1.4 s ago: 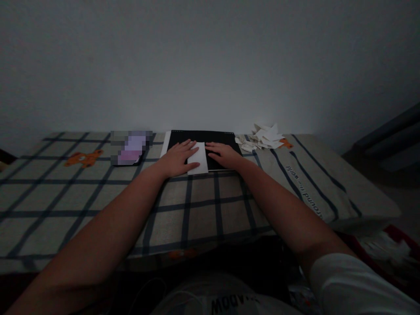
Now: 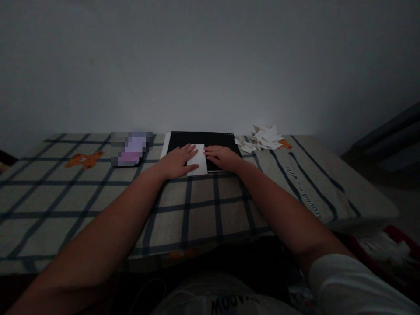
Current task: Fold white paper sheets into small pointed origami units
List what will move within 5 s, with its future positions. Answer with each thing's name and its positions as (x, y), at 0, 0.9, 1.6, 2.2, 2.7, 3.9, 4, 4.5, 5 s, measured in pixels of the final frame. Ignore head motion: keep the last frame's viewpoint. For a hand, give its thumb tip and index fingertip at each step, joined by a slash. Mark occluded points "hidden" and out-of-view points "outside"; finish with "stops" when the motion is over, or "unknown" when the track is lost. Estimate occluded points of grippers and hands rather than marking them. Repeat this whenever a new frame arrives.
left hand: (198, 166)/(198, 150) (199, 165)/(198, 149) (192, 149)/(194, 148) (189, 156)/(194, 149) (191, 162)/(194, 150) (191, 159)/(194, 155) (191, 160)/(194, 155) (190, 162)/(194, 156) (193, 171)/(194, 155)

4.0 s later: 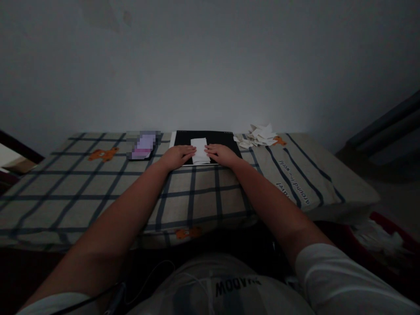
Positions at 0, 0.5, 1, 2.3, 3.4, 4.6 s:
white paper sheet: (200, 151) (200, 151) (200, 152) (201, 157) (200, 156) (201, 141)
left hand: (195, 155)/(197, 151) (194, 157)/(197, 152) (196, 164)/(197, 151) (197, 163)/(194, 146) (194, 154)/(196, 154) (188, 146)/(188, 145)
right hand: (208, 156)/(203, 151) (207, 157)/(203, 151) (208, 158)/(204, 151) (206, 159)/(202, 153) (206, 160)/(202, 154) (212, 138)/(208, 143)

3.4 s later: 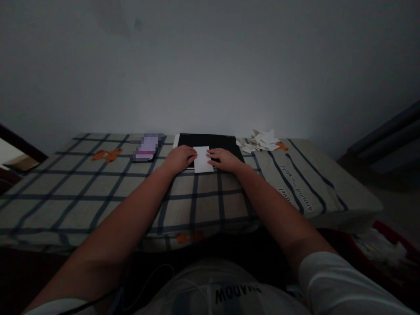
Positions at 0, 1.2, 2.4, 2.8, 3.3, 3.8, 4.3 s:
white paper sheet: (203, 159) (204, 144) (201, 162) (202, 160) (204, 159) (208, 153) (207, 156)
left hand: (197, 157)/(198, 157) (191, 149)/(192, 148) (193, 155)/(195, 151) (198, 159)/(198, 154) (196, 153)/(198, 144) (206, 151)/(208, 143) (208, 154)/(209, 147)
right hand: (209, 163)/(205, 157) (215, 141)/(211, 146) (209, 169)/(206, 161) (208, 168)/(209, 161) (208, 158)/(211, 162) (210, 154)/(211, 161) (210, 158)/(208, 160)

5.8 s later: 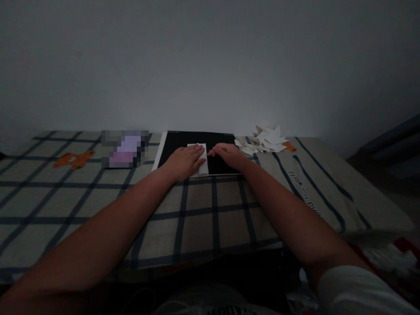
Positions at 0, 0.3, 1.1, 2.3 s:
right hand: (213, 148)/(210, 157) (214, 148)/(210, 157) (212, 149)/(208, 154) (207, 160)/(204, 162)

